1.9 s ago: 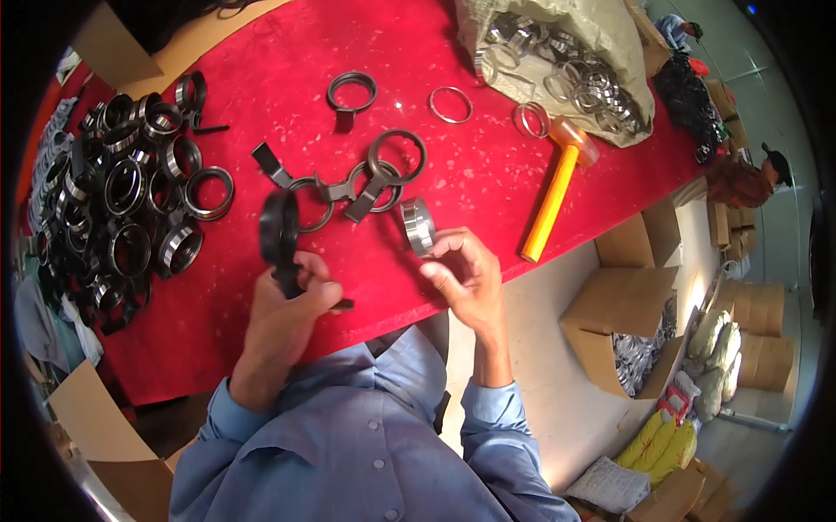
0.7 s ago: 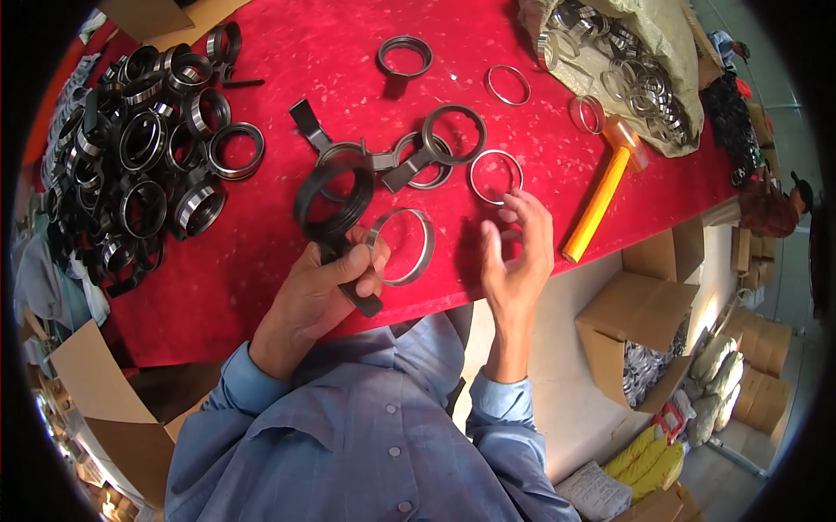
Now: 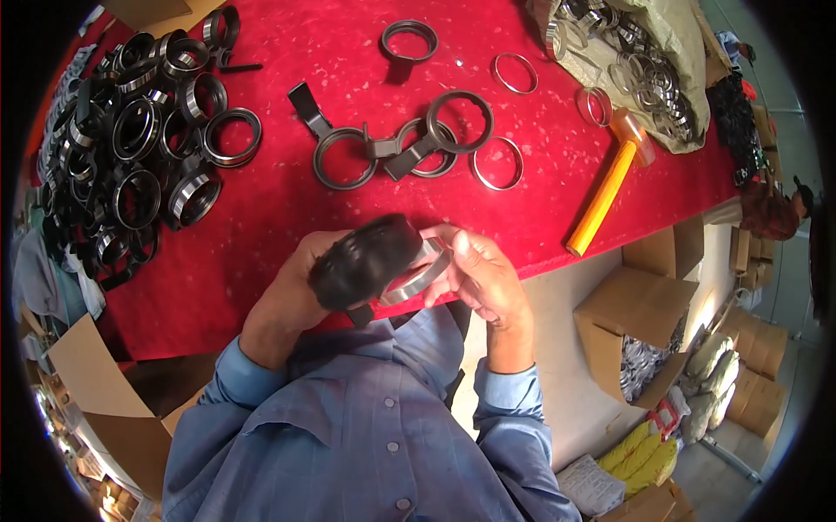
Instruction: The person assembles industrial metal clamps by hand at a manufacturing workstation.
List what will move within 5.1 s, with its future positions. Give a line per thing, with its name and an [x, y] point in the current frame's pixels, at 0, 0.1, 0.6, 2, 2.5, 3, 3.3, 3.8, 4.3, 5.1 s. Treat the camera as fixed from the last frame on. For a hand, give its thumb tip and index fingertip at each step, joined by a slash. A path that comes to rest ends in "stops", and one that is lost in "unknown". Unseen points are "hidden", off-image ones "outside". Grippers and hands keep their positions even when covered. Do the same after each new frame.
black ring clamp with bracket: [366, 262] [381, 305] [406, 369] [417, 232] [441, 256] [443, 253] [445, 262] [437, 262] [437, 261] [430, 262]
shiny steel ring: [415, 273] [415, 280] [432, 301] [500, 269] [449, 262] [450, 257] [451, 266] [443, 266] [442, 263] [436, 265]
left hand: [381, 276]/[379, 267] [386, 308]/[387, 288] [367, 346]/[398, 318] [400, 294]/[413, 254] [415, 312]/[426, 283] [410, 323]/[431, 284] [410, 322]/[423, 289] [410, 325]/[430, 293] [404, 325]/[424, 294] [405, 321]/[418, 294]
right hand: [469, 230]/[410, 238] [462, 232]/[405, 247] [479, 305]/[426, 252] [439, 292]/[527, 222] [398, 306]/[481, 211] [401, 312]/[475, 210] [408, 327]/[480, 220] [409, 329]/[465, 222] [416, 334]/[443, 283] [428, 330]/[439, 304]

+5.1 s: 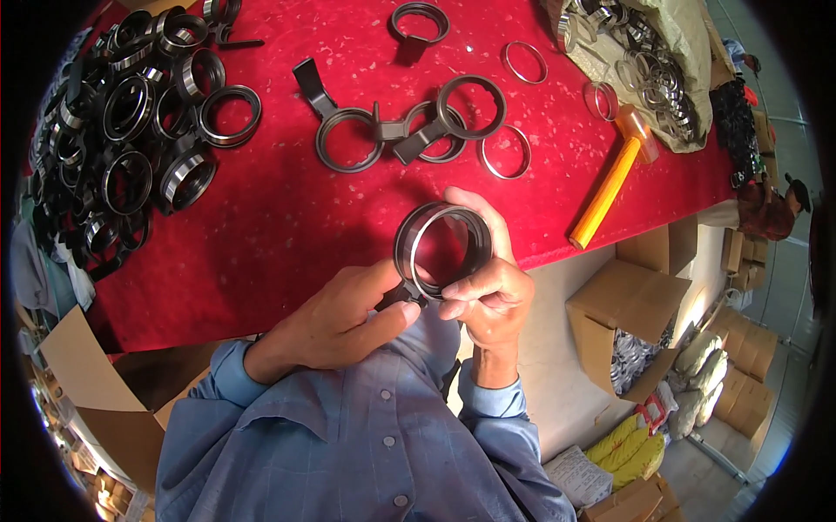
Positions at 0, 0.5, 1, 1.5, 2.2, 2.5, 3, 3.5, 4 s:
black ring clamp with bracket: [440, 251] [440, 255] [432, 260] [430, 274] [434, 267] [437, 263] [436, 264] [426, 255] [419, 249]
shiny steel ring: [445, 253] [447, 257] [435, 265] [438, 286] [440, 274] [441, 270] [441, 270] [432, 266] [424, 256]
left hand: [412, 311]/[425, 283] [410, 318]/[426, 286] [423, 322]/[418, 282] [424, 323]/[403, 279] [425, 315]/[413, 288] [432, 316]/[420, 288] [434, 318]/[418, 290] [425, 312]/[400, 268] [424, 310]/[417, 268]
right hand: [438, 321]/[448, 294] [443, 323]/[453, 299] [440, 329]/[453, 297] [469, 291]/[477, 216] [461, 245]/[471, 229] [472, 237]/[480, 227] [468, 237]/[480, 229] [496, 284]/[480, 212] [466, 257]/[446, 209]

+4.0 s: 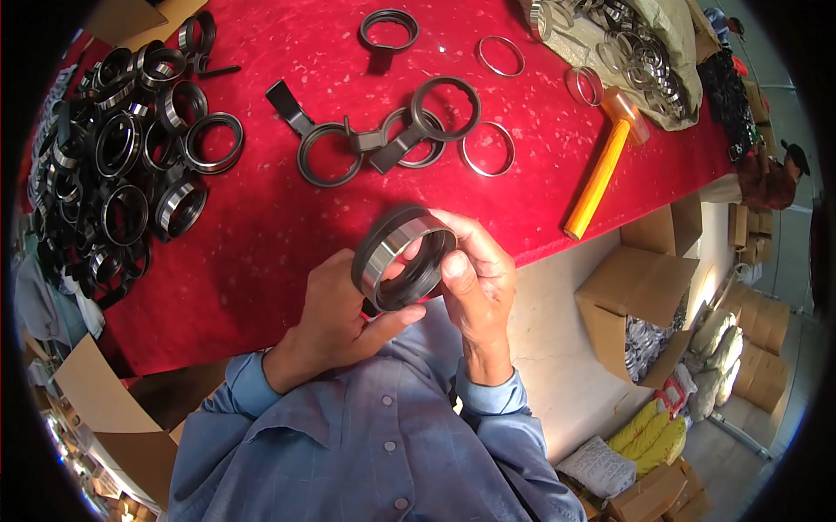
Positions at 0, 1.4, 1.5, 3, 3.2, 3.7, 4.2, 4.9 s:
black ring clamp with bracket: [402, 256] [395, 236] [394, 236] [412, 278] [410, 286] [315, 255] [200, 181] hidden
shiny steel ring: [408, 262] [411, 242] [410, 242] [414, 274] [412, 283] [320, 253] [199, 181] hidden
shiny steel ring: [487, 149] [487, 149] [487, 149] [487, 149] [487, 149] [487, 149] [487, 149] [510, 191]
left hand: [415, 315]/[404, 274] [397, 282]/[377, 241] [397, 282]/[376, 241] [392, 299]/[385, 296] [400, 302]/[381, 306] [314, 281]/[280, 273] [201, 206]/[161, 199] [291, 177]/[301, 159]
right hand: [447, 260]/[425, 213] [377, 290]/[404, 273] [376, 291]/[403, 273] [438, 237]/[420, 228] [417, 251]/[411, 243] [393, 237]/[394, 212] [479, 181]/[535, 150] [479, 221]/[585, 166]

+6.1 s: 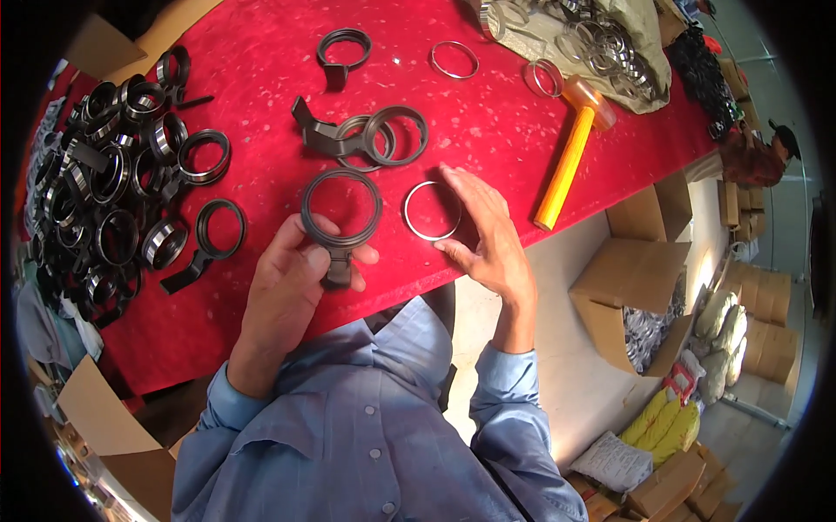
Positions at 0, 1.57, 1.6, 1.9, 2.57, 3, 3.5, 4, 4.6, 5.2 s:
black ring clamp with bracket: [219, 231] [219, 231] [219, 231] [219, 231] [219, 231] [219, 231] [219, 231] [219, 231] [219, 231] [197, 167]
black ring clamp with bracket: [341, 210] [398, 251] [398, 251] [399, 257] [378, 259] [394, 293] [397, 301] [365, 272] [59, 230] hidden
shiny steel ring: [432, 210] [404, 253] [404, 253] [405, 258] [385, 264] [402, 311] [403, 316] [369, 274] [65, 228] hidden
left hand: [322, 249]/[333, 227] [367, 288]/[386, 278] [367, 289]/[387, 279] [370, 297]/[388, 287] [380, 323]/[367, 288] [387, 330]/[374, 298] [385, 334]/[382, 296] [370, 321]/[354, 272] [64, 214]/[35, 195] [182, 213]/[173, 163]
right hand: [445, 247]/[454, 172] [386, 301]/[425, 206] [387, 302]/[425, 207] [385, 314]/[427, 212] [386, 326]/[419, 205] [437, 310]/[419, 247] [437, 331]/[416, 258] [403, 264]/[386, 225] [384, 246]/[375, 222] [411, 186]/[418, 171]

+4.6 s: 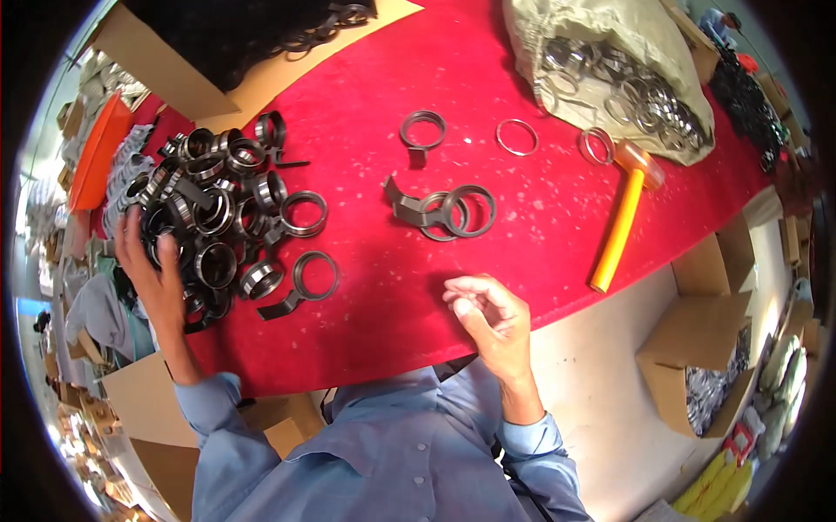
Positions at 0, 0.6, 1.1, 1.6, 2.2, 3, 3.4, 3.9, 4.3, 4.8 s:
black ring clamp with bracket: [313, 277] [295, 221] stops
black ring clamp with bracket: [469, 211] [472, 224] [386, 300] [295, 299] [261, 312] [207, 301] [203, 306] [357, 287] [399, 285] [448, 315]
shiny steel ring: [517, 137] [517, 137] [517, 137] [518, 222] [520, 238] [507, 308] [502, 301] [501, 297] [492, 295] [457, 328]
left hand: [165, 234]/[133, 209] [278, 258]/[274, 214] [384, 331]/[378, 308] [310, 317]/[293, 308] [276, 328]/[263, 314] [228, 311]/[222, 308] [228, 320]/[222, 316] [364, 318]/[363, 318] [387, 304]/[394, 309] [417, 333]/[428, 333]
right hand: [457, 305]/[451, 284] [482, 254]/[488, 242] [441, 250]/[433, 218] [535, 249]/[530, 240] [505, 261]/[572, 207] [477, 339]/[615, 312] [487, 330]/[585, 255] [492, 325]/[564, 240] [483, 327]/[525, 246] [449, 365]/[506, 262]

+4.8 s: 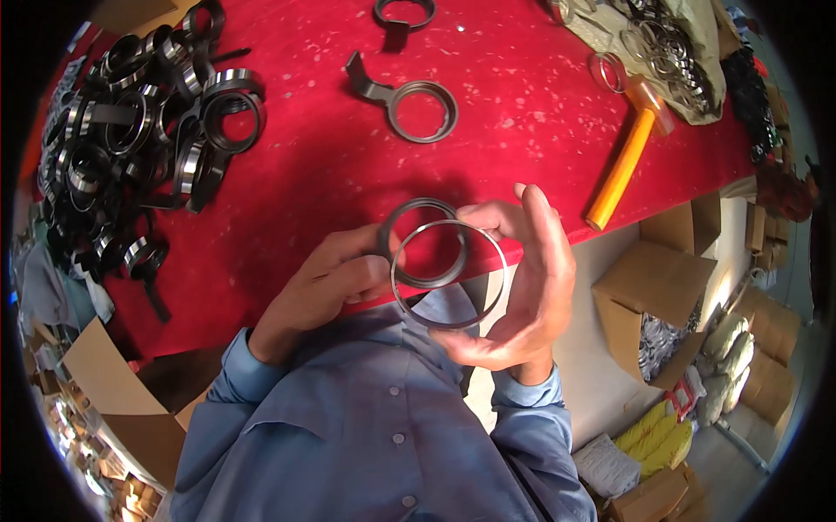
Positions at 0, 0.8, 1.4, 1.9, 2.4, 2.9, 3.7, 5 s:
black ring clamp with bracket: [423, 243] [429, 269] [430, 269] [429, 269] [426, 272] [422, 270] [433, 279] [151, 233]
shiny steel ring: [449, 274] [421, 269] [420, 270] [421, 271] [417, 274] [416, 274] [433, 296] [132, 241]
left hand: [380, 265]/[394, 263] [373, 290]/[392, 295] [391, 284]/[392, 297] [396, 280]/[392, 290] [396, 291]/[391, 295] [392, 287]/[386, 293] [415, 310]/[414, 257] [172, 249]/[105, 244]
right hand: [427, 314]/[524, 183] [421, 328]/[472, 181] [419, 330]/[471, 184] [418, 324]/[472, 186] [419, 333]/[455, 208] [422, 330]/[454, 216] [460, 307]/[463, 244] [425, 232]/[427, 195]

